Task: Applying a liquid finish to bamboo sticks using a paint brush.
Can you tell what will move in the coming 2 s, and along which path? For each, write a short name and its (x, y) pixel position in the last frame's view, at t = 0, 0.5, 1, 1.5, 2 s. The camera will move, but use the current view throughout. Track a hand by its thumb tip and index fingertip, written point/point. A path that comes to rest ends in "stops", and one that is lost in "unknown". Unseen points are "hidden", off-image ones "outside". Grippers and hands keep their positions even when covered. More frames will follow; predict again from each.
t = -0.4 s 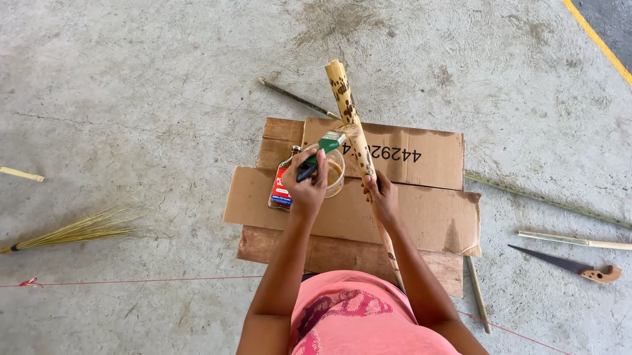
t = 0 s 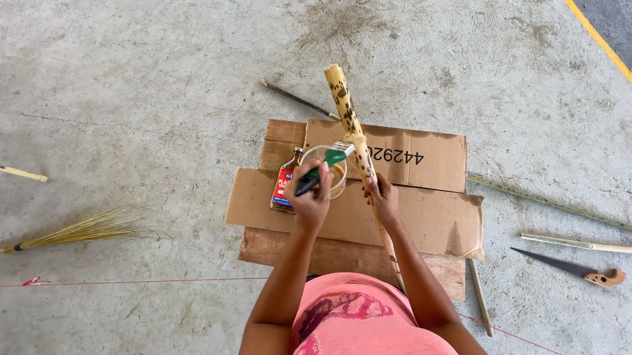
green and black paint brush: (328, 162) (312, 164) (318, 166) (331, 170) (318, 165)
left hand: (323, 165)/(317, 164) (318, 153)/(309, 163) (327, 162)/(315, 165) (336, 177)/(327, 174) (325, 166)/(316, 172)

